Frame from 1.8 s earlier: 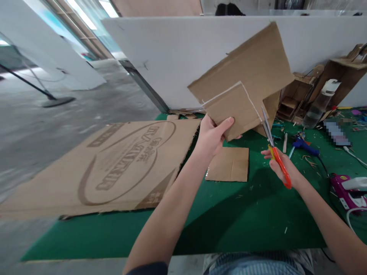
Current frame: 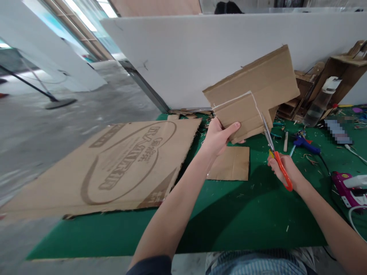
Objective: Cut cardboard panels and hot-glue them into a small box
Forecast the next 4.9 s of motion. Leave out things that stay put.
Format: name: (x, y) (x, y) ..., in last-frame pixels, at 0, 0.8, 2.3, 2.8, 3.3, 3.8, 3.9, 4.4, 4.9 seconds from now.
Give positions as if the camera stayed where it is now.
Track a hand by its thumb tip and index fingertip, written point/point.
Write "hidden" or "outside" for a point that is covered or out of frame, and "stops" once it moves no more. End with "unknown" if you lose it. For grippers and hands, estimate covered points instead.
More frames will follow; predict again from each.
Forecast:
notched plain cardboard piece: (253, 87) (256, 92) (265, 102) (267, 101) (267, 100) (263, 103) (264, 103) (264, 100) (268, 111)
left hand: (242, 124)/(238, 114) (244, 121)/(241, 114) (253, 129)/(251, 120) (254, 130)/(251, 119) (252, 125)/(250, 118) (251, 125)/(248, 116) (251, 125)/(248, 116) (251, 124)/(247, 118) (252, 127)/(250, 123)
right hand: (268, 159)/(270, 166) (269, 157)/(276, 167) (271, 157)/(270, 164) (271, 157)/(270, 163) (271, 154)/(275, 169) (269, 159)/(268, 167) (269, 158)/(270, 167) (269, 155)/(278, 169) (266, 159)/(267, 167)

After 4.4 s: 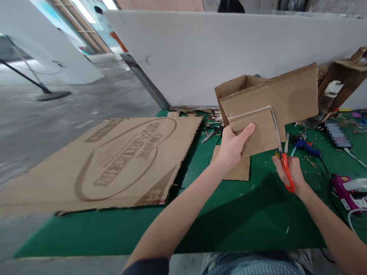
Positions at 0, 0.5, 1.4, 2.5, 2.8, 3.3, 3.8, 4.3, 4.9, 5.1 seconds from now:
notched plain cardboard piece: (270, 102) (273, 113) (277, 112) (265, 115) (254, 98) (224, 52) (240, 64) (250, 73) (252, 79) (246, 74)
red and yellow scissors: (282, 154) (280, 156) (281, 157) (274, 158) (277, 154) (271, 157) (271, 157) stops
left hand: (256, 125)/(252, 118) (257, 127)/(254, 124) (259, 126)/(256, 124) (236, 130)/(224, 126) unknown
right hand: (272, 156)/(280, 171) (268, 160)/(268, 168) (270, 157)/(278, 170) (263, 169)/(268, 169) (267, 166)/(269, 162) (263, 170)/(261, 162) (264, 166)/(263, 163) (266, 163)/(265, 162) (266, 164)/(266, 167) (266, 164)/(266, 169)

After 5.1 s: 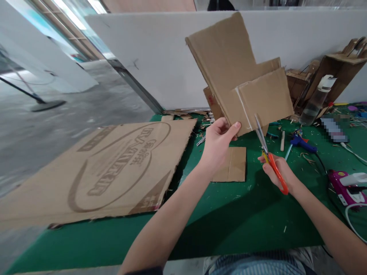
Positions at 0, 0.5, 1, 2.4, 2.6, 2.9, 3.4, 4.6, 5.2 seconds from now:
notched plain cardboard piece: (231, 73) (235, 77) (237, 75) (250, 87) (250, 88) (254, 90) (252, 88) (237, 99) (235, 95)
left hand: (242, 123)/(232, 134) (246, 126)/(238, 135) (248, 128)/(240, 138) (255, 135)/(247, 144) (256, 136)/(250, 144) (257, 138)/(253, 145) (258, 139)/(255, 144) (246, 127)/(248, 130) (245, 128)/(247, 133)
right hand: (260, 164)/(261, 169) (259, 163)/(265, 173) (260, 160)/(267, 172) (263, 158)/(269, 171) unknown

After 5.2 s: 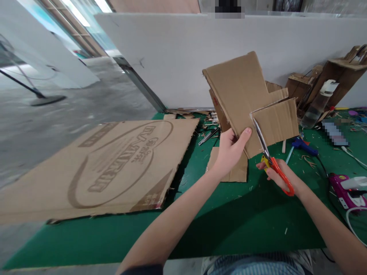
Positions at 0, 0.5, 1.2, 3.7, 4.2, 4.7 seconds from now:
notched plain cardboard piece: (242, 96) (245, 96) (247, 97) hidden hidden (200, 120)
red and yellow scissors: (269, 158) (269, 159) (268, 160) (289, 149) (294, 145) (284, 158)
small cardboard rectangle: (276, 122) (278, 123) (281, 128) (264, 158) stops
left hand: (251, 129)/(252, 134) (252, 130)/(251, 138) (255, 133)/(254, 141) unknown
right hand: (263, 170)/(262, 172) (265, 170)/(260, 173) (262, 167)/(259, 173) (276, 155)/(279, 166) (282, 153)/(286, 160) (274, 165)/(280, 169)

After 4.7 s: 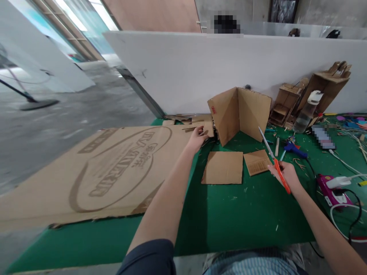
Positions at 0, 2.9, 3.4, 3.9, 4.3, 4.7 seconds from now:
notched plain cardboard piece: (198, 128) (206, 125) (206, 125) (206, 125) hidden hidden
red and yellow scissors: (275, 161) (262, 165) (262, 166) (274, 162) (285, 161) (295, 153)
large printed cardboard sheet: (109, 173) hidden hidden hidden hidden (182, 82)
right hand: (266, 168)/(272, 172) (260, 173)/(271, 177) (259, 173)/(269, 177) (266, 168)/(265, 168) (276, 171)/(265, 165) (269, 157)/(267, 146)

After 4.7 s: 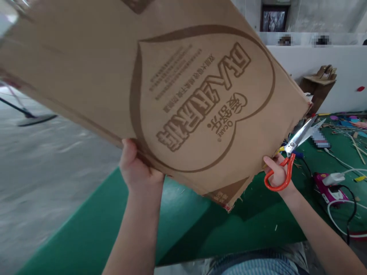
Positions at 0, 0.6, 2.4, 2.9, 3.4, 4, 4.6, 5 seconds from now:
red and yellow scissors: (288, 151) (286, 151) (281, 152) (267, 168) (266, 170) (265, 167) (263, 168) (262, 170)
large printed cardboard sheet: (181, 92) (194, 93) (182, 88) (142, 59) (165, 68) (167, 74) (163, 71) (164, 71)
left hand: (123, 137)/(139, 126) (146, 133)/(159, 127) (190, 156)/(182, 150) (158, 139)/(147, 131) (173, 141)/(168, 136) (175, 143)/(168, 138) (172, 145)/(164, 139) (172, 147)/(166, 142)
right hand: (264, 157)/(262, 147) (264, 158)/(265, 153) (261, 157)/(261, 158) (261, 178)/(265, 176) (261, 183)/(264, 180) (260, 183)/(264, 180) (257, 178)/(268, 178) (256, 179)/(268, 180)

